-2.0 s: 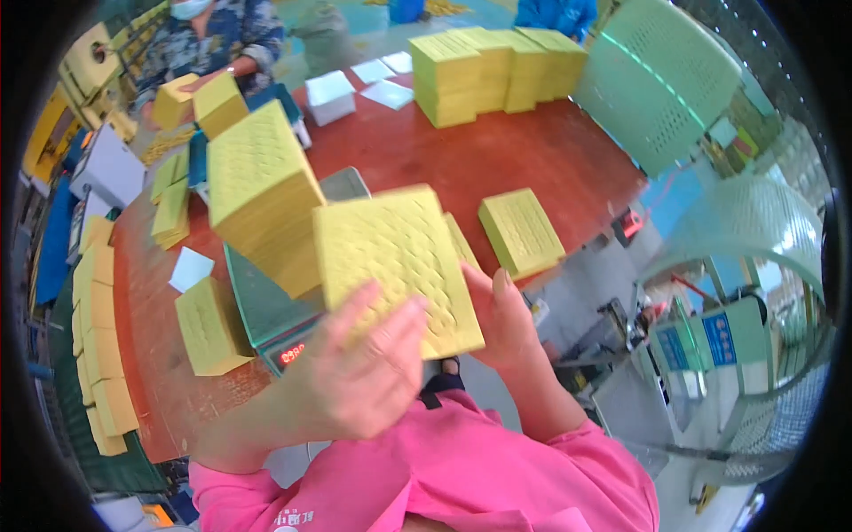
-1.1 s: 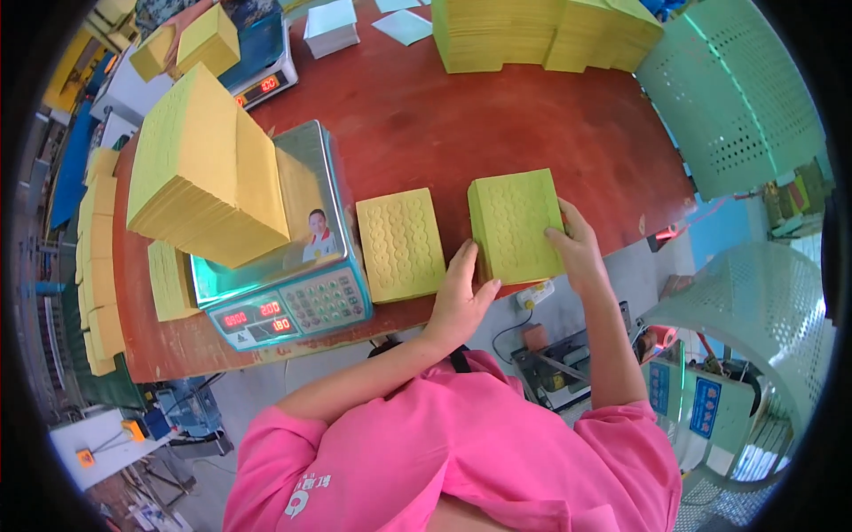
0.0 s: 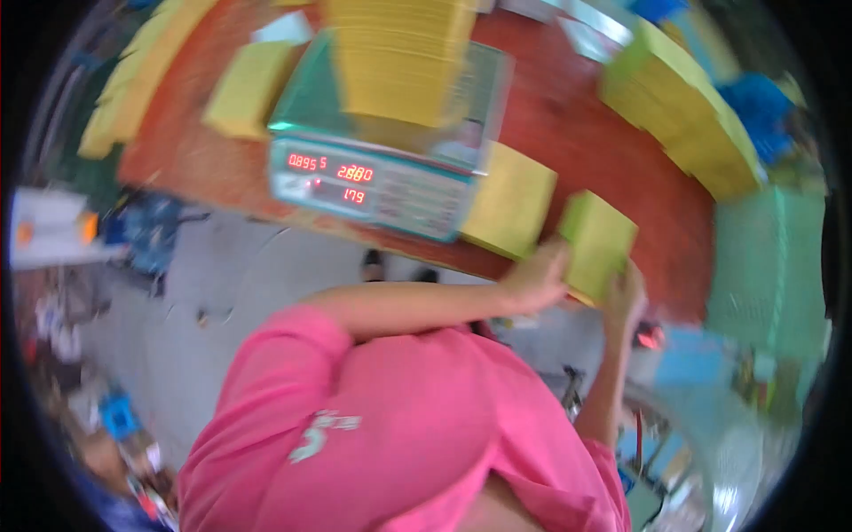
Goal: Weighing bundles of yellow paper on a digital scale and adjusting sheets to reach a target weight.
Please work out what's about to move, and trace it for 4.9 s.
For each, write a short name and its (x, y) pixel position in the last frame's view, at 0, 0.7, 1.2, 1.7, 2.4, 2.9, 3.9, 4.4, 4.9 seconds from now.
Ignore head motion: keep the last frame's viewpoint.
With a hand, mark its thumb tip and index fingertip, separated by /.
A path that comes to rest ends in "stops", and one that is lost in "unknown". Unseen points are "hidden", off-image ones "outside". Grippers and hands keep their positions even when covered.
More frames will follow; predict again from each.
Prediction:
tall stack of yellow paper: (397, 53) (397, 53) (397, 53) (421, 22) (454, 68) (486, 91) (730, 227) (736, 220) (744, 215)
left hand: (565, 283)/(571, 253) (563, 278)/(569, 249) (375, 92)/(403, 85) (350, 50)/(382, 48) outside/(429, 15) (412, 17)/(450, 44) (729, 219)/(712, 203) (744, 217)/(726, 200) (741, 235)/(724, 226)
right hand: (617, 273)/(626, 258) (615, 277)/(618, 263) (609, 226)/(623, 200) (472, 95)/(466, 77) (464, 193)/(465, 182) (504, 199)/(483, 188) (692, 266)/(696, 265) (691, 239)/(694, 246) (694, 234)/(705, 241)

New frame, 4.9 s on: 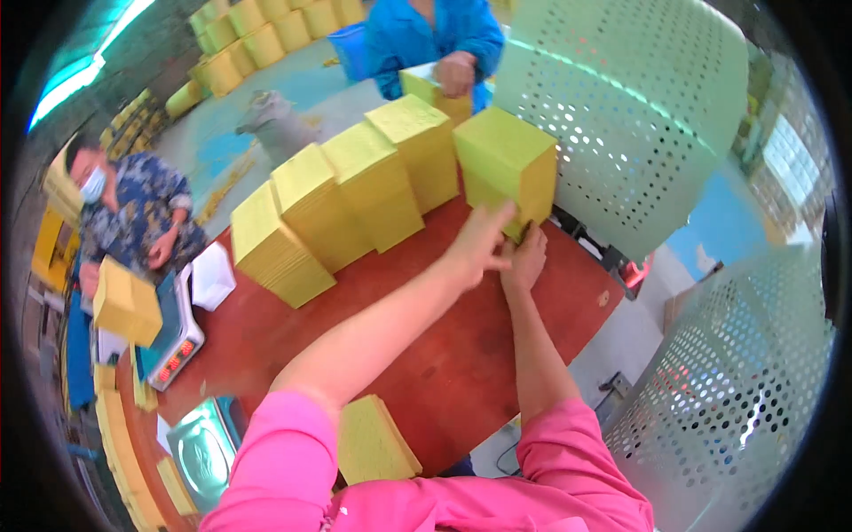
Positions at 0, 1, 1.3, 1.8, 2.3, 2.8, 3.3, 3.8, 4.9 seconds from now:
bundle of yellow paper: (141, 499) (141, 499) (141, 499) (141, 499) (147, 503) outside (179, 524) (181, 459) (192, 463)
left hand: (516, 206)/(508, 208) outside outside (143, 527)/(145, 526) (142, 501)/(147, 495) outside/(165, 514) (178, 517)/(179, 506) (179, 465)/(194, 459) (124, 461)/(132, 459)
right hand: (514, 238)/(533, 223) (219, 525)/(205, 515) outside (171, 530)/(168, 530) (180, 531)/(181, 531) outside outside/(187, 529) (187, 490)/(172, 467) (147, 501)/(142, 493)

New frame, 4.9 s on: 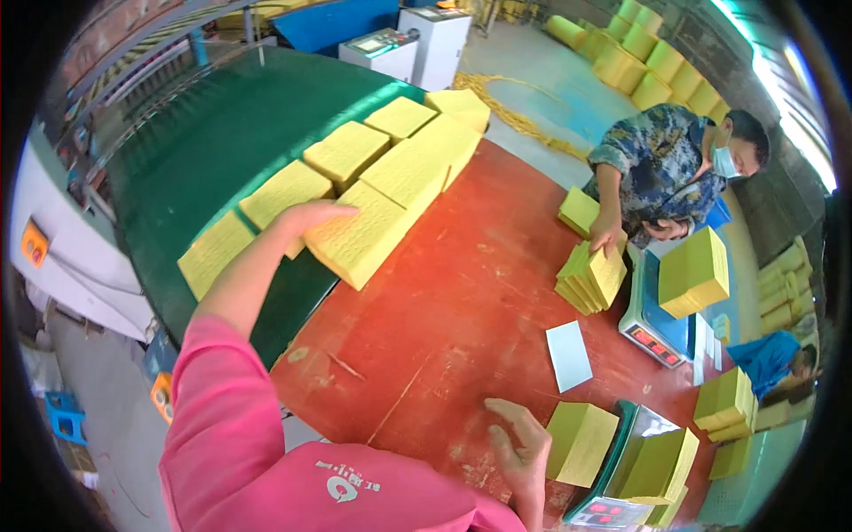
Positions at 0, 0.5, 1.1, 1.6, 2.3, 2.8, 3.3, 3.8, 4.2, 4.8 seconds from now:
bundle of yellow paper: (357, 234) (447, 430) (448, 471) (455, 495) outside (700, 463) (700, 462) (694, 449) stops
left hand: (359, 211)/(358, 218) (467, 422)/(478, 402) (387, 481)/(364, 456) (428, 507)/(416, 469) outside/(579, 520) (718, 455)/(703, 432) (711, 453)/(693, 435) (690, 437)/(676, 424) (679, 453)/(681, 428) (663, 446)/(664, 431)
right hand: (493, 428)/(498, 407) (479, 428)/(502, 390) (467, 480)/(484, 457) (464, 509)/(484, 491) outside/(622, 520) (697, 459)/(690, 448) (695, 460)/(689, 449) (691, 466)/(688, 453) (687, 452)/(681, 436) (678, 454)/(667, 441)

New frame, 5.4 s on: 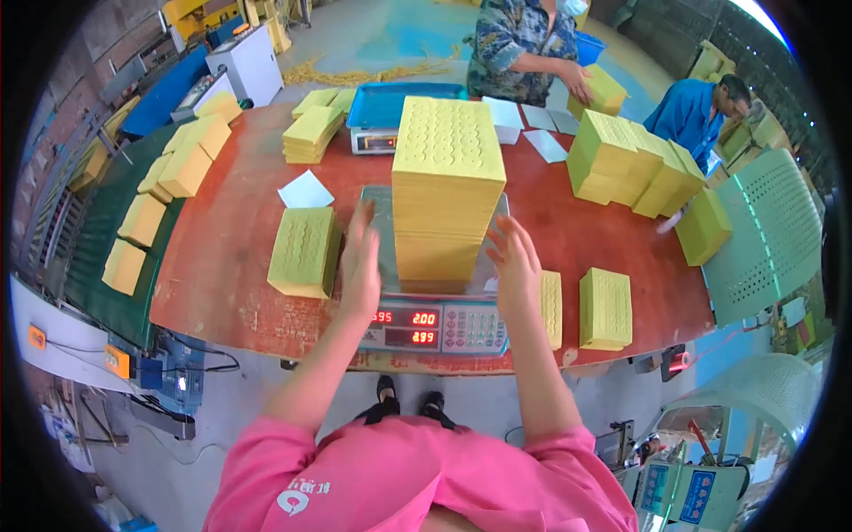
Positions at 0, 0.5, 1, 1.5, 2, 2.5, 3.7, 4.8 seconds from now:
thin bunch of yellow sheets: hidden hidden hidden hidden hidden (438, 130) (628, 297) (609, 297)
left hand: (376, 234)/(372, 204) (348, 397)/(351, 394) (327, 397)/(329, 393) (319, 352)/(329, 345) (431, 188)/(437, 127) (421, 181)/(422, 140) (553, 326)/(555, 317) (592, 321)/(581, 310)
right hand: (513, 234)/(503, 222) (482, 349)/(467, 338) (412, 409)/(398, 399) (408, 408)/(397, 398) (485, 391)/(472, 385) (510, 360)/(496, 359) (644, 313)/(646, 293) (627, 315)/(630, 296)

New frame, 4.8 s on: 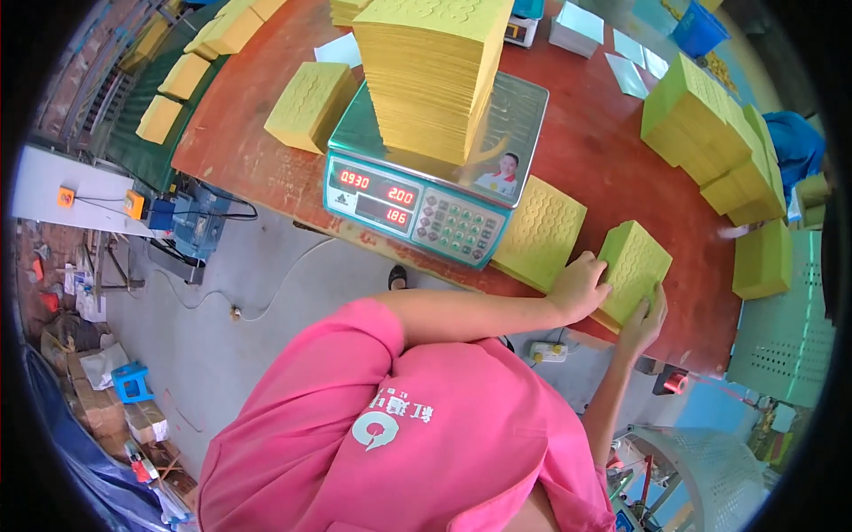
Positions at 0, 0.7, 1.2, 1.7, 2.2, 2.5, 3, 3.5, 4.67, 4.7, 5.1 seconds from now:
thin bunch of yellow sheets: hidden hidden outside outside (536, 169) (667, 279) (642, 279) (643, 277) (650, 281) (650, 281) hidden
left hand: (606, 288)/(600, 269) (427, 48)/(437, 10) (421, 37)/(435, 12) (415, 24)/(423, 10) (471, 259)/(496, 221) (561, 287)/(580, 252) (600, 303)/(603, 263) (605, 312)/(610, 275) (611, 323)/(625, 310) (614, 321)/(630, 308) (612, 313)/(621, 307)
right hand: (647, 304)/(660, 285) (587, 260)/(592, 241) (513, 246)/(511, 228) (491, 230)/(490, 213) (573, 241)/(590, 204) (669, 309)/(683, 288) (648, 305)/(659, 285) (651, 315)/(667, 295) (543, 348)/(545, 339) (547, 354)/(549, 345) (593, 365)/(593, 354)

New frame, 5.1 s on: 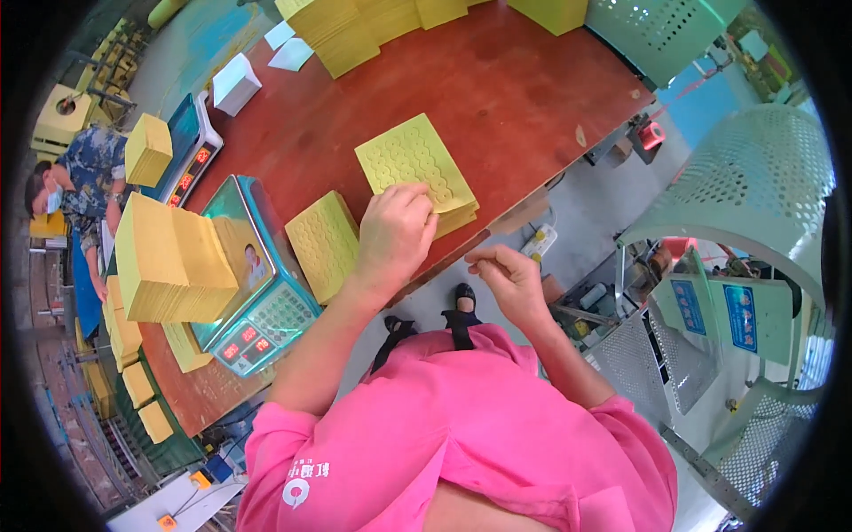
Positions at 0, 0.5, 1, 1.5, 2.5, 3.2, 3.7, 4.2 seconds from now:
few yellow paper sheets: (413, 168) (403, 240) (107, 260) (124, 253) (126, 262) stops
left hand: (430, 221)/(425, 211) (391, 285)/(366, 263) (115, 290)/(127, 301) (126, 265)/(132, 280) (187, 358)/(196, 361) (422, 287)/(404, 299) (287, 284)/(277, 275) (141, 288)/(135, 276)
right hand: (482, 264)/(472, 258) (455, 257)/(442, 249) (147, 240)/(140, 202) (143, 227)/(142, 205) (291, 266)/(282, 261) (449, 262)/(438, 261) (460, 264)/(450, 263) (359, 294)/(350, 295)

